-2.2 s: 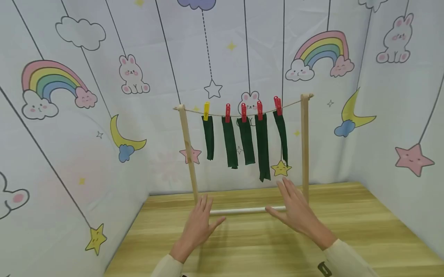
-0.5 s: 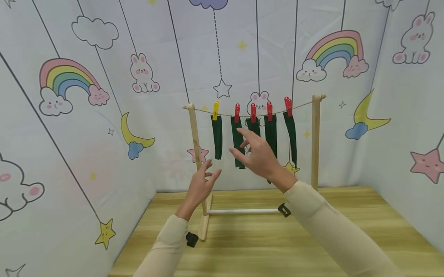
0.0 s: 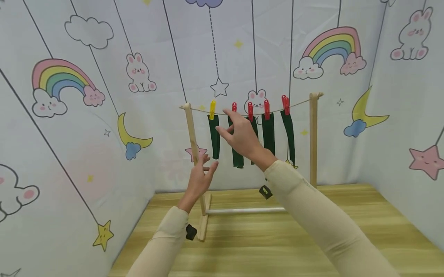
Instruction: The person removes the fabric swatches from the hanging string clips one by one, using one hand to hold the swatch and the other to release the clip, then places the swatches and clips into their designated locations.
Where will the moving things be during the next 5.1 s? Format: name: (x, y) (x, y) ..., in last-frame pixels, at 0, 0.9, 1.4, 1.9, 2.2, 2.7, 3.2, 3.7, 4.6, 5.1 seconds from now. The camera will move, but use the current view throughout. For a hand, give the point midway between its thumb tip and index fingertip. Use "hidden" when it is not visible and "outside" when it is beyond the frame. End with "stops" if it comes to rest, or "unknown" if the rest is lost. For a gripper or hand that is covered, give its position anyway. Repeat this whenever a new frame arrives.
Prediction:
yellow clothespin: (212, 110) (212, 110) (212, 106) (213, 107) (213, 108) (212, 108) (210, 102) (224, 111) (289, 163) (315, 199)
green fabric strip: (215, 138) (215, 138) (215, 138) (217, 139) (217, 139) (217, 138) (216, 142) (213, 157) (220, 179) (222, 199)
left hand: (210, 157) (212, 146) (214, 145) (215, 145) (215, 145) (215, 145) (215, 150) (212, 164) (218, 185) (220, 204)
right hand: (216, 120) (208, 106) (208, 104) (208, 104) (208, 104) (207, 101) (206, 96) (220, 109) (283, 162) (307, 194)

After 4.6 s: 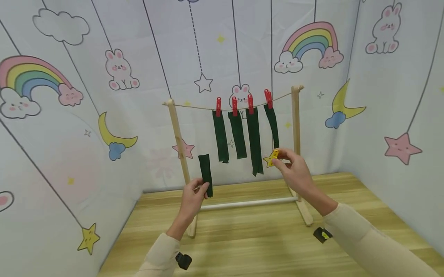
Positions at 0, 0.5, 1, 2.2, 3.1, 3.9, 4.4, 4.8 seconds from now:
yellow clothespin: (274, 156) (300, 190) (307, 224) (316, 251) (316, 254) (316, 253) stops
green fabric strip: (206, 175) (209, 195) (214, 228) (210, 241) (203, 246) stops
left hand: (205, 181) (209, 201) (212, 221) (207, 243) (199, 249) (199, 249) (199, 244) (202, 227)
right hand: (268, 155) (293, 185) (298, 215) (308, 244) (307, 247) (309, 244) (303, 230) (296, 214)

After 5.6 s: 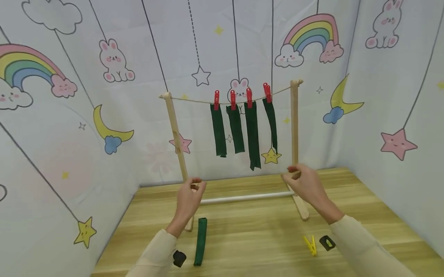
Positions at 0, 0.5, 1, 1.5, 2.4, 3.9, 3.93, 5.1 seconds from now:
green fabric strip: (219, 131) (219, 131) (219, 131) (219, 131) (219, 131) (219, 133) (218, 134) (214, 140)
left hand: (201, 181) (204, 162) (208, 153) (208, 143) (214, 134) (216, 134) (216, 134) (212, 142)
right hand: (280, 172) (270, 154) (262, 139) (248, 120) (216, 96) (208, 99) (208, 100) (210, 92)

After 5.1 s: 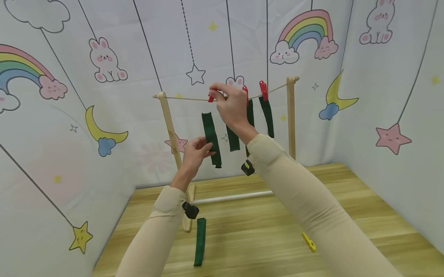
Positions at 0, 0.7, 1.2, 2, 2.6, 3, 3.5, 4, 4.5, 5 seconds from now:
red clothespin: (212, 97) (232, 108) (255, 125) (286, 158) (301, 177) (308, 205) (316, 229) (319, 236) (320, 238) (317, 237)
green fabric strip: (212, 140) (217, 151) (212, 162) (214, 178) (213, 190) (216, 202) (218, 212) (219, 230) (217, 238) (213, 240)
left hand: (210, 141) (214, 151) (209, 160) (210, 173) (210, 184) (212, 192) (212, 202) (214, 219) (213, 227) (208, 229)
right hand: (206, 91) (227, 108) (247, 127) (277, 158) (288, 177) (297, 199) (306, 221) (308, 229) stops

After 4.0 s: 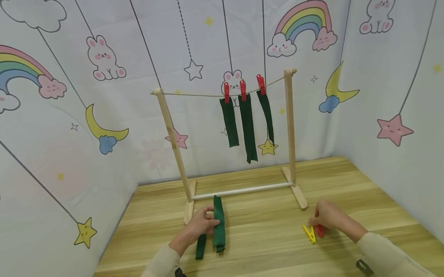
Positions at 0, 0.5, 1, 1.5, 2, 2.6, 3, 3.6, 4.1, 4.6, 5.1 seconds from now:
green fabric strip: (219, 225) (218, 233) (214, 235) stops
left hand: (215, 214) (214, 223) (208, 224) (204, 227) (202, 227) (203, 226) (204, 219) (211, 190) (210, 169) (214, 155) (215, 148)
right hand: (308, 223) (309, 224) (309, 225) (309, 222) (306, 222) (305, 221) (309, 212) (297, 181) (284, 159) (268, 141) (252, 114)

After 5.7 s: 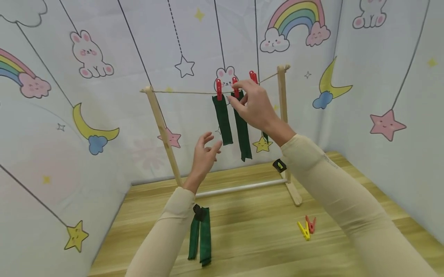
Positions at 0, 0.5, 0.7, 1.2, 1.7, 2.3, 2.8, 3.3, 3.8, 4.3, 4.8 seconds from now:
red clothespin: (219, 90) (219, 90) (219, 90) (219, 90) (220, 89) (220, 89) (222, 90) (220, 89) (221, 86) (221, 82) (225, 79)
green fabric strip: (223, 120) (223, 120) (223, 120) (223, 120) (223, 121) (223, 121) (225, 122) (225, 122) (226, 121) (223, 123) (219, 129)
left hand: (213, 136) (216, 127) (220, 125) (217, 124) (220, 124) (222, 127) (224, 123) (223, 121) (224, 121) (219, 123) (216, 129)
right hand: (227, 94) (220, 84) (217, 82) (214, 83) (212, 86) (213, 87) (215, 89) (214, 86) (214, 80) (215, 77) (220, 78)

